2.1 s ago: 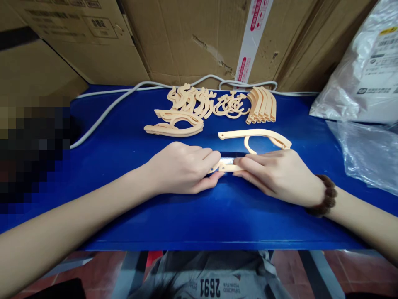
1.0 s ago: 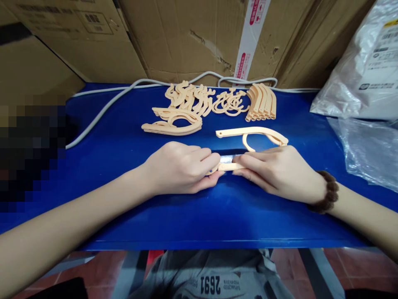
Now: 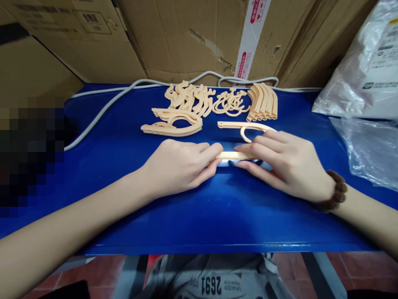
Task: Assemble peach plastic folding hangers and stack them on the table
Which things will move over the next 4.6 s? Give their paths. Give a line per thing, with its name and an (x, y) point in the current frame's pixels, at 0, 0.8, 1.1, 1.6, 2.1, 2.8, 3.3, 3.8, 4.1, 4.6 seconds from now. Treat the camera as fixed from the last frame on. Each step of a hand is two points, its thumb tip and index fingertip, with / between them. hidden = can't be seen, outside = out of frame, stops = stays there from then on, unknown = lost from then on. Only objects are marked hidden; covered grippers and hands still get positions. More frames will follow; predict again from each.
peach folding hanger: (255, 139) (250, 141) (249, 143) (248, 150) (248, 151) (250, 148) (249, 147) (248, 147) stops
peach curved hanger clip: hidden hidden hidden (215, 181) (215, 141) (227, 152) (227, 154) (229, 159) (230, 160) (222, 160)
left hand: (217, 159)/(213, 155) (213, 158)/(212, 155) (209, 163)/(214, 158) (206, 181)/(222, 177) (207, 169)/(220, 175) (211, 157)/(215, 164) (221, 170)/(213, 163) (220, 167)/(214, 161) (220, 166)/(215, 161) (220, 164)/(217, 162)
right hand: (241, 164)/(239, 152) (252, 140)/(252, 141) (251, 141)/(249, 142) (250, 143)/(245, 143) (252, 143)/(243, 139) (252, 142)/(250, 139) (253, 139)/(251, 139) (252, 143)/(251, 142) stops

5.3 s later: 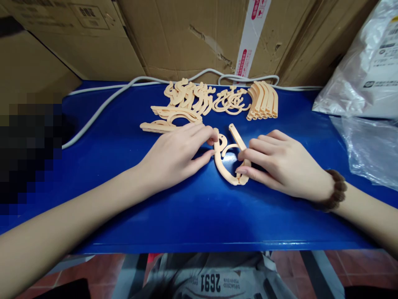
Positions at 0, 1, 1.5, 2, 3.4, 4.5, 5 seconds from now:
peach folding hanger: (231, 158) (212, 168) (213, 164) (212, 164) (213, 163) (214, 163) (229, 165)
peach curved hanger clip: hidden hidden hidden hidden (197, 89) (210, 69) (261, 114)
left hand: (211, 151)/(214, 145) (213, 158)/(220, 150) (209, 154)/(219, 149) (206, 152)/(218, 147) (205, 151)/(218, 146) (205, 152)/(218, 147) (226, 165)/(233, 154)
right hand: (238, 169)/(243, 163) (235, 178)/(232, 169) (240, 166)/(241, 161) (239, 170)/(242, 168) (193, 92)/(203, 74) (210, 74)/(211, 51) (261, 114)/(251, 117)

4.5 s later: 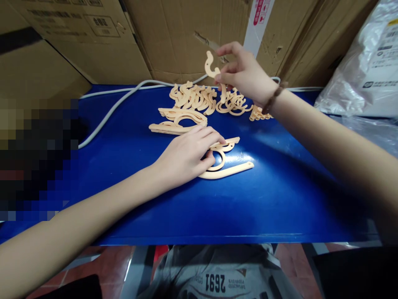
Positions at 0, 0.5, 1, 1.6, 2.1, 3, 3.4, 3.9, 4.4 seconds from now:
peach folding hanger: (219, 162) (234, 163) (231, 161) (232, 148) (233, 149) stops
peach curved hanger clip: (228, 147) hidden hidden (236, 134) (236, 136) (233, 141) stops
peach curved hanger clip: (215, 73) (264, 115) (257, 132) (257, 144) (261, 147) (255, 154) (255, 155) (262, 156) (262, 156)
left hand: (210, 151)/(223, 147) (231, 163)/(237, 153) (235, 168)/(234, 154) (234, 157)/(235, 154) (234, 158)/(235, 155) (239, 162)/(238, 159) (240, 163)/(237, 161) (240, 164)/(235, 163) (240, 165)/(234, 163)
right hand: (215, 78)/(216, 56) (263, 115)/(254, 118) (260, 135)/(253, 142) (258, 147)/(266, 157) (253, 155)/(254, 159) (252, 158)/(249, 149) (252, 159)/(252, 150) (252, 160)/(265, 159) (252, 160)/(267, 160)

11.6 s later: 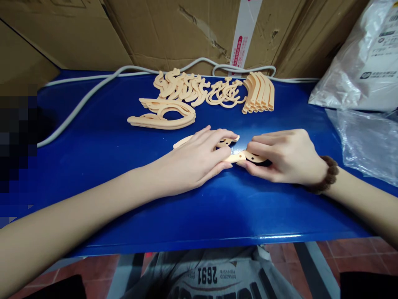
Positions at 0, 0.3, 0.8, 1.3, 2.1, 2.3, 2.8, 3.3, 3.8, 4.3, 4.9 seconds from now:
peach folding hanger: (225, 150) (226, 150) (226, 150) (226, 153) (212, 157) (212, 157) (212, 157) (212, 156) (211, 155) (213, 153) (219, 154)
peach curved hanger clip: (225, 143) (227, 143) (226, 142) (228, 143) (221, 124) (221, 123) (219, 122) (215, 124) (215, 125) (219, 125) (222, 128)
peach curved hanger clip: (255, 157) (256, 158) (257, 158) (260, 164) (253, 163) (249, 162) (249, 161) (231, 171) (223, 177) (227, 169) (231, 162)
left hand: (231, 164)/(226, 163) (231, 164)/(227, 162) (231, 162)/(228, 161) (232, 167)/(225, 167) (223, 148)/(225, 133) (223, 147)/(225, 134) (222, 148)/(225, 135) (219, 144)/(225, 137) (207, 141)/(225, 137) (208, 139)/(225, 133) (215, 141)/(225, 139)
right hand: (241, 162)/(258, 161) (241, 162)/(260, 161) (239, 165)/(259, 161) (239, 176)/(261, 166) (235, 208)/(252, 183) (237, 194)/(251, 184) (236, 186)/(250, 161) (232, 194)/(236, 183) (241, 186)/(238, 188) (247, 171)/(239, 177) (249, 157)/(246, 164)

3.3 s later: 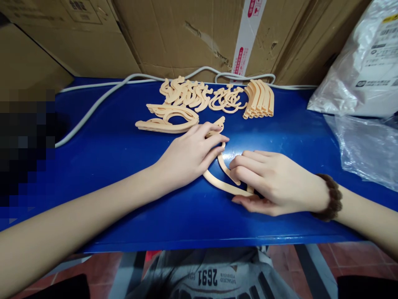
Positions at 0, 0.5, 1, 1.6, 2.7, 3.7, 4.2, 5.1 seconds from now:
peach folding hanger: (214, 159) (214, 158) (215, 156) (221, 157) (233, 163) (233, 137) (235, 138) (173, 102)
peach curved hanger clip: (232, 174) (225, 179) (228, 171) (232, 165) (243, 168) (218, 147) (219, 148) hidden
left hand: (221, 147)/(227, 141) (209, 145)/(227, 141) (211, 143)/(227, 137) (217, 145)/(227, 143) (215, 162)/(237, 139) (230, 159)/(233, 118) (231, 165)/(237, 116) (173, 115)/(174, 81)
right hand: (234, 195)/(237, 185) (242, 188)/(239, 190) (248, 174)/(240, 179) (250, 161)/(247, 167) (241, 159)/(245, 150) (254, 130)/(253, 143) (255, 129)/(255, 144) (247, 156)/(239, 148)

